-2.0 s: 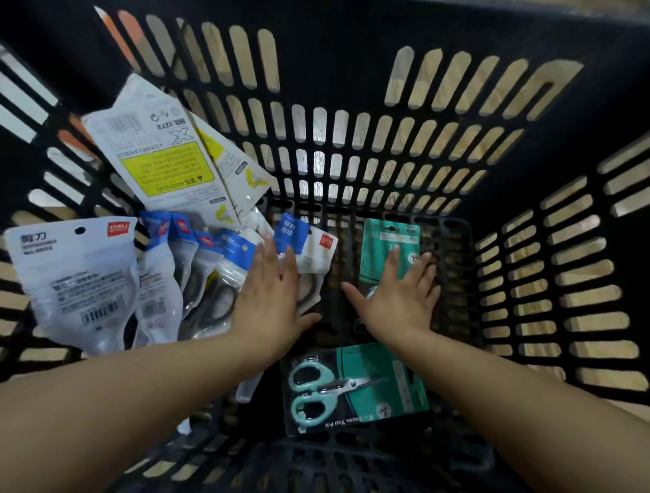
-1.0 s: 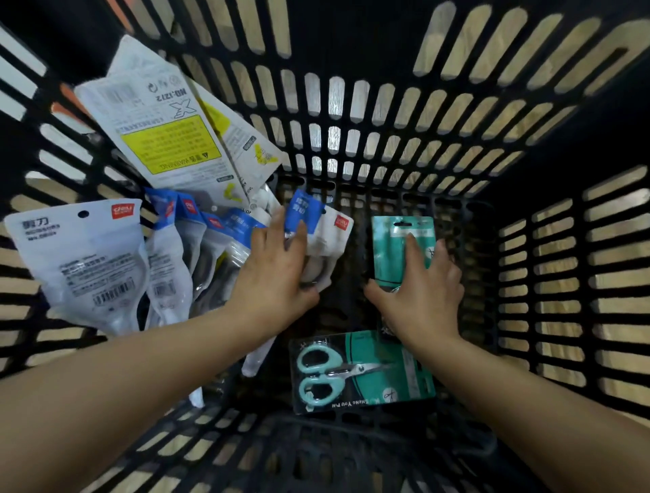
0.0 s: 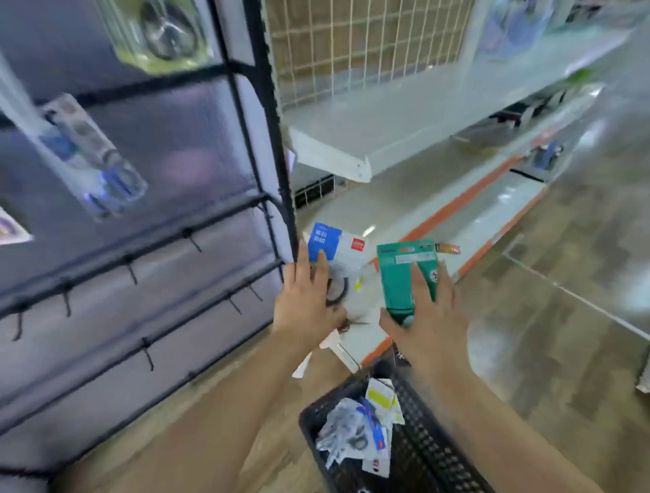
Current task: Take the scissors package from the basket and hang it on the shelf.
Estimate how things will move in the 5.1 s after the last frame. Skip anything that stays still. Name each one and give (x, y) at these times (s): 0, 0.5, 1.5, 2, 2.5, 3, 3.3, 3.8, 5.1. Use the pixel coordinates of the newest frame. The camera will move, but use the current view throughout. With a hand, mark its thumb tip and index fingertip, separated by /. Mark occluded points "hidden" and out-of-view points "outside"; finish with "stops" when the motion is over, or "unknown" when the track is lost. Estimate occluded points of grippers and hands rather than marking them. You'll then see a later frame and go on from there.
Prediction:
teal scissors package: (409, 288) (52, 216) outside outside outside outside outside outside outside
blue-and-white header scissors package: (330, 274) outside outside outside outside outside outside outside outside
left hand: (345, 296)/(318, 242) outside outside outside outside outside outside outside outside
right hand: (382, 315)/(416, 272) (21, 312)/(53, 196) outside outside outside outside outside outside outside

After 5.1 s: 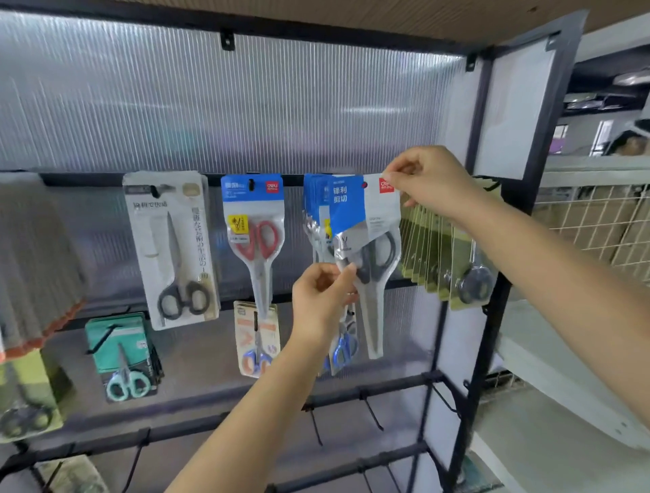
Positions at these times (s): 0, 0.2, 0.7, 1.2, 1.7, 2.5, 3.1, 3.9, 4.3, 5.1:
blue-and-white header scissors package: (367, 244) (367, 238) (358, 237) (348, 231) (342, 237) (323, 252) hidden hidden hidden hidden
left hand: (353, 265)/(347, 276) (352, 262)/(346, 273) (340, 260)/(336, 270) (331, 250)/(328, 258) (325, 256)/(318, 259) outside outside outside outside outside
right hand: (383, 171)/(382, 175) (382, 169)/(379, 172) (373, 178)/(370, 180) (366, 179)/(363, 181) (371, 230)/(381, 197) outside unknown

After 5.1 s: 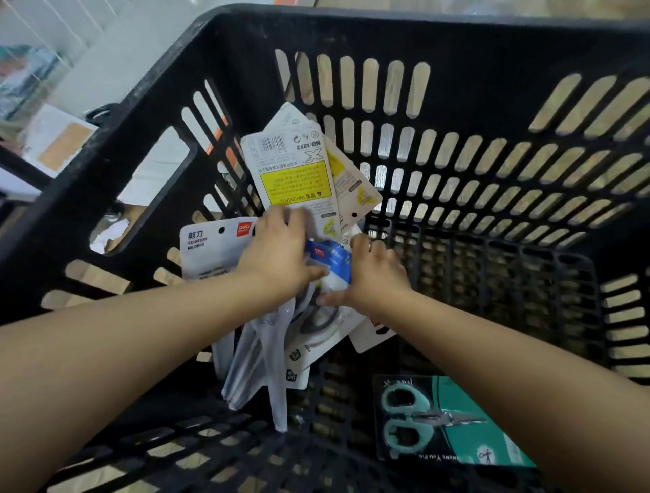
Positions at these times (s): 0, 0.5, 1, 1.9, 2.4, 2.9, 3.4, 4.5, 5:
red-handled scissors package: (272, 315) (271, 307) (303, 280) (413, 270) (417, 268) (413, 261) (386, 254) hidden hidden
black-handled scissors package with blue header: (323, 303) (345, 293) (402, 279) (465, 278) (472, 275) (475, 278) (445, 274) hidden hidden
left hand: (327, 266)/(305, 214) (283, 266)/(279, 256) (295, 278)/(291, 270) (412, 294)/(392, 249) (424, 312)/(427, 243) (411, 297)/(421, 236) (395, 282)/(392, 226) unknown
right hand: (317, 297)/(354, 245) (370, 268)/(376, 259) (435, 247)/(431, 233) (468, 268)/(522, 237) (421, 291)/(471, 249) (449, 303)/(473, 244) (416, 300)/(422, 248) unknown

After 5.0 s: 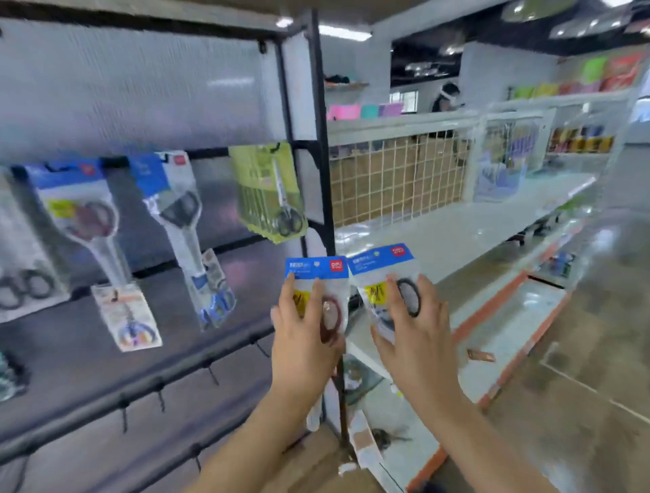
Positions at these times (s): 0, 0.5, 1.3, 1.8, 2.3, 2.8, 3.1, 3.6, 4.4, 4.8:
red-handled scissors package: (319, 308) (101, 283) (50, 217) (63, 211) (64, 209) (72, 205) (74, 212) stops
black-handled scissors package with blue header: (390, 295) (199, 258) (172, 191) (188, 188) (187, 188) (195, 185) (180, 190) (168, 222) (180, 206) (171, 203)
left hand: (335, 338)/(323, 279) (141, 319)/(96, 259) (94, 255)/(53, 202) (104, 250)/(65, 201) (101, 228)/(61, 181) (108, 217)/(73, 181) (123, 209)/(116, 215) (145, 200)/(164, 208) (180, 218)/(184, 219) (171, 216)/(169, 223)
right hand: (372, 337)/(387, 283) (171, 289)/(202, 239) (146, 211)/(175, 169) (168, 210)/(191, 169) (166, 207)/(192, 171) (175, 210)/(198, 173) (163, 212)/(183, 174) (155, 206)/(182, 166) (173, 149)/(173, 151) (172, 155)/(173, 153)

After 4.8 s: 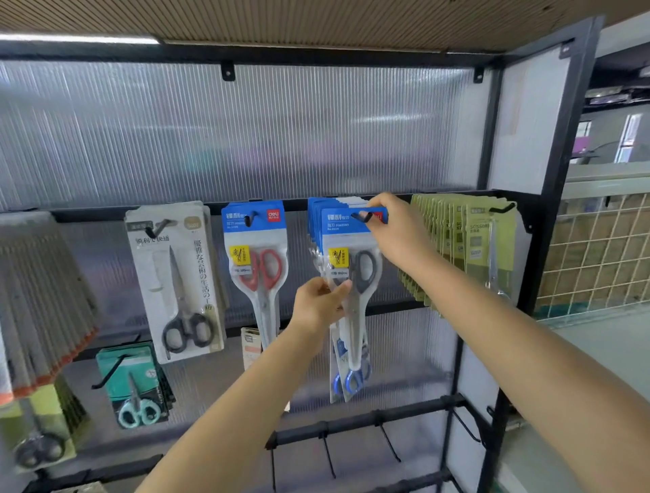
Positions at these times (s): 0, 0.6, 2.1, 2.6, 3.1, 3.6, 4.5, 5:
left hand: (348, 282)/(346, 290) (345, 279)/(329, 299) outside outside outside outside outside outside
right hand: (367, 209)/(366, 205) (370, 238)/(387, 200) unknown

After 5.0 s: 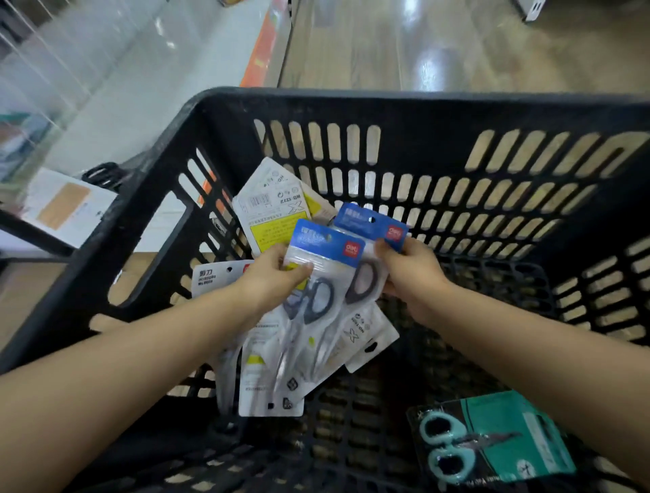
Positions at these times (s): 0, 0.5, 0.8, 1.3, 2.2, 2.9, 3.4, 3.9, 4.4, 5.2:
black-handled scissors package with blue header: (315, 290) (288, 221) (252, 219) hidden hidden hidden hidden hidden hidden hidden
black-handled scissors package with blue header: (366, 269) (389, 207) (345, 211) outside hidden hidden hidden hidden hidden hidden
left hand: (309, 264)/(305, 259) (274, 177)/(281, 182) (238, 173)/(250, 172) outside unknown
right hand: (376, 236)/(368, 237) (405, 124)/(400, 135) (362, 142)/(355, 155) outside unknown

